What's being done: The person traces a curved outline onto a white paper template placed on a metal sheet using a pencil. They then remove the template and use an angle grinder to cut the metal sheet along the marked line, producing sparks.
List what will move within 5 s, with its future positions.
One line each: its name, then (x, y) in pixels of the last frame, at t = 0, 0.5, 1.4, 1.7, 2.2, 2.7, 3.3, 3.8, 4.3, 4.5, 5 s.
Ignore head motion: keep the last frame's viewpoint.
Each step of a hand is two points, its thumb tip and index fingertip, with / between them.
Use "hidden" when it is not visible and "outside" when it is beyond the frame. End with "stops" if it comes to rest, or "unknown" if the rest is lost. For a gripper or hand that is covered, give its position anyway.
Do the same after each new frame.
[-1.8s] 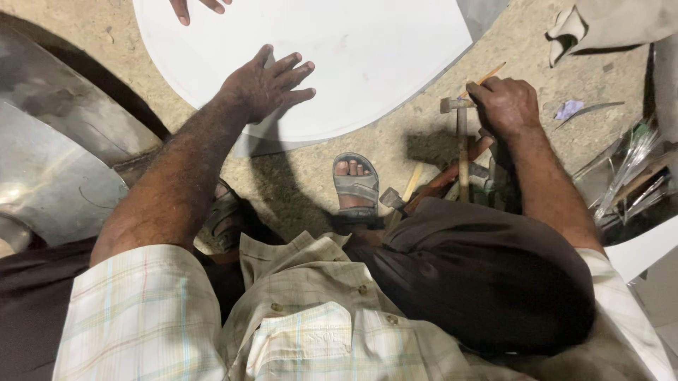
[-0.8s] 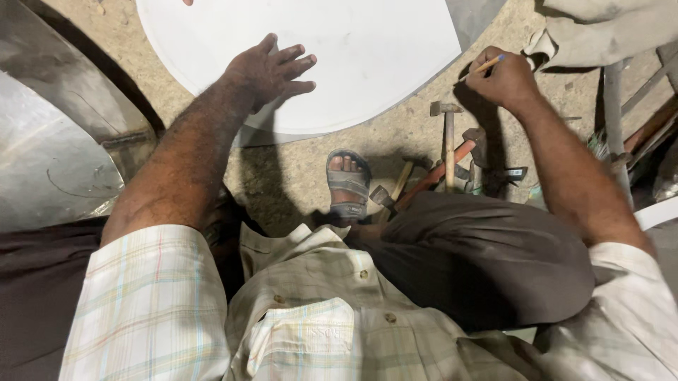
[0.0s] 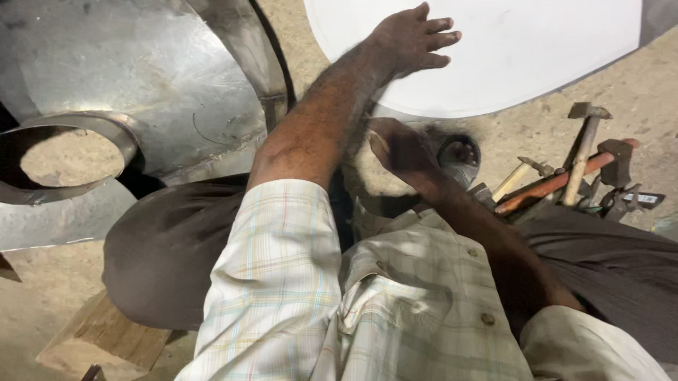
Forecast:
orange pencil: (484, 103) (380, 122) (392, 115) (407, 119) (438, 120) (460, 114) (474, 106) (479, 103) (493, 102) (535, 97) (602, 146)
left hand: (409, 66)/(449, 58) (386, 66)/(443, 59) (395, 67)/(444, 57) (402, 64)/(445, 55) (391, 67)/(442, 55) (421, 64)/(453, 51) (426, 64)/(446, 51) (431, 63)/(444, 51) (421, 62)/(449, 52) (418, 63)/(444, 57) (403, 67)/(443, 51)
right hand: (371, 142)/(367, 122) (374, 126)/(378, 114) (384, 125)/(386, 109) (402, 121)/(402, 114) (433, 128)/(436, 119) (453, 123)/(455, 114) (468, 115)/(468, 109) (474, 112)/(475, 107) (489, 115)/(498, 103) (532, 118)/(534, 105) (601, 166)/(599, 138)

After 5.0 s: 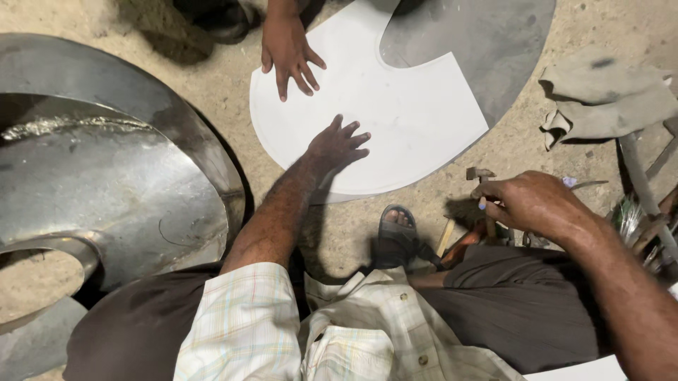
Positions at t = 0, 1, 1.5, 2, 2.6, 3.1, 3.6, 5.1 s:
orange pencil: (483, 199) (424, 40) (421, 33) (410, 41) (406, 47) (406, 46) (402, 48) (398, 56)
left hand: (338, 165)/(365, 151) (342, 156)/(371, 142) (346, 146)/(369, 132) (370, 96)/(386, 92) (370, 19)/(358, 5) (358, 34)/(367, 35) (360, 24)/(365, 17) (345, 56)/(347, 62)
right hand: (487, 212)/(480, 194) (414, 43)/(413, 37) (416, 33)/(417, 20) (404, 41)/(404, 33) (404, 47)/(405, 43) (403, 47)/(404, 43) (396, 47)/(398, 47) (393, 53)/(395, 56)

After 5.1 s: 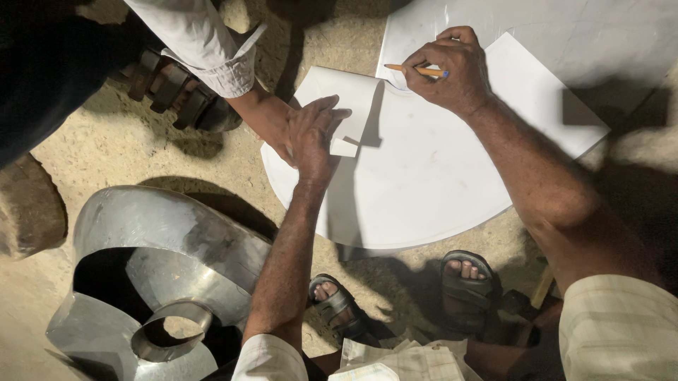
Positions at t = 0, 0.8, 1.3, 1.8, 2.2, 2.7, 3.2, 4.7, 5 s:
orange pencil: (417, 71) (417, 72) (412, 72) (429, 50) (489, 99) outside hidden hidden hidden
white paper template: (418, 161) (418, 161) (418, 161) (418, 161) (382, 182) (406, 342) outside outside outside
left hand: (335, 115)/(345, 114) (335, 120)/(344, 118) (337, 122)/(346, 119) (333, 122)/(345, 115) (343, 172)/(348, 165) outside outside (347, 364)/(356, 336) outside/(474, 375)
right hand: (409, 69)/(413, 72) (410, 72)/(413, 73) (410, 73)/(412, 73) (422, 46)/(417, 44) (480, 128)/(477, 115) outside outside outside outside

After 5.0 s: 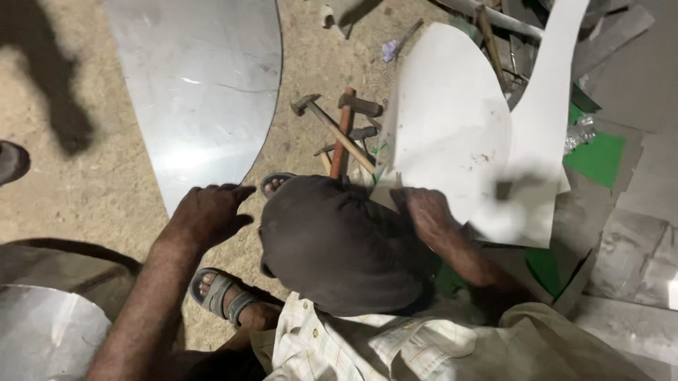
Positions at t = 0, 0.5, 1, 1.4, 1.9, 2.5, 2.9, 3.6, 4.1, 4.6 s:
orange pencil: hidden hidden hidden (415, 165) (405, 178) stops
white paper template: (456, 127) (587, 121) (600, 158) (570, 204) (570, 204) (570, 204) (570, 204) (570, 204) (570, 204) hidden
long wooden-handled hammer: (335, 130) (335, 130) (335, 130) (335, 130) (329, 123) (443, 109) (449, 107) stops
red-handled hammer: (343, 132) (343, 132) (343, 132) (343, 132) (345, 132) (429, 118) (421, 144) stops
small pale-handled pick hammer: (325, 159) (325, 159) (325, 159) (325, 159) (325, 159) (325, 159) (336, 183) (407, 166) (476, 125) (481, 138)
white-handled ball-peen hammer: (363, 140) (363, 140) (363, 140) (363, 140) (363, 140) (363, 140) (363, 140) (363, 140) (363, 140) (361, 158)
left hand: (249, 218)/(248, 188) (167, 247)/(158, 218) (115, 279)/(102, 247) (67, 349)/(38, 318) (112, 368)/(95, 343) (101, 377)/(91, 353) (95, 374)/(85, 349) (94, 360)/(80, 336) (90, 360)/(77, 340) (90, 354)/(75, 328)
right hand: (410, 207)/(397, 193) (641, 160)/(639, 153) (576, 209)/(605, 208) (408, 178)/(413, 168) (333, 156)/(353, 124) (452, 138)/(463, 120) (333, 199)/(344, 170) (384, 187)/(396, 171) (452, 152)/(462, 136) (363, 187)/(372, 177)

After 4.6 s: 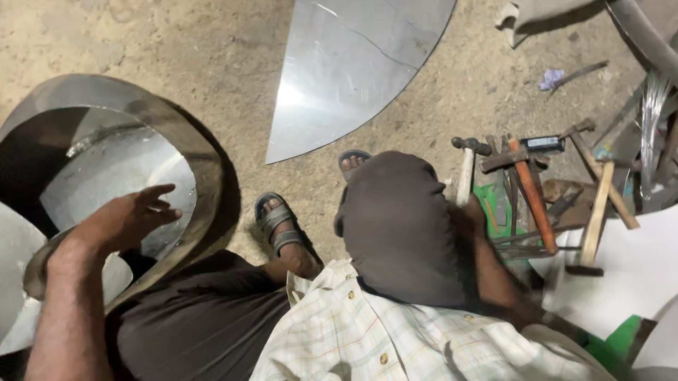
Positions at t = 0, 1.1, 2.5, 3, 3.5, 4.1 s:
curved flat metal sheet: (350, 58) (350, 58) (376, 36) (352, 61) (291, 32) (218, 119)
left hand: (177, 213)/(173, 187) (199, 201)/(191, 156) (287, 141)/(296, 146) (273, 145)/(281, 141) (123, 137)/(139, 138) (22, 284)/(46, 279)
right hand: (448, 201)/(461, 197) (659, 179)/(674, 132) outside unknown

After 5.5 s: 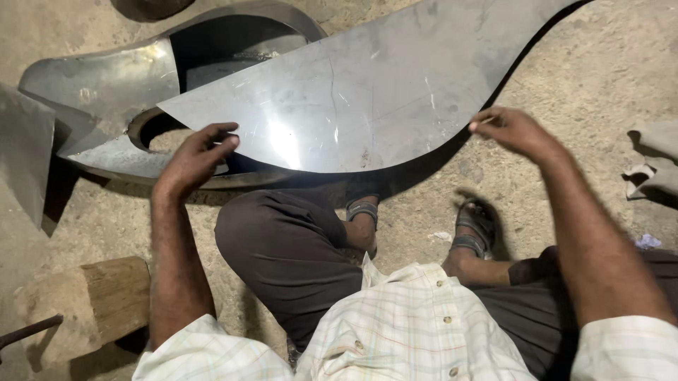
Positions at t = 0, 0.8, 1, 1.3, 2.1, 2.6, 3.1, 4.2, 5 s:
left hand: (236, 144)/(231, 130) (403, 271)/(402, 258) (378, 251)/(379, 231) (413, 224)/(410, 216) (420, 221)/(430, 201) (447, 230)/(463, 219) (446, 222)/(465, 212) (428, 235)/(423, 225) (433, 242)/(429, 230)
right hand: (472, 130)/(475, 127) (476, 212)/(469, 185) (464, 207)/(450, 176) (448, 198)/(420, 148) (450, 201)/(426, 183) (470, 208)/(455, 189) (458, 218)/(445, 199) (458, 207)/(440, 187) (458, 206)/(448, 188)

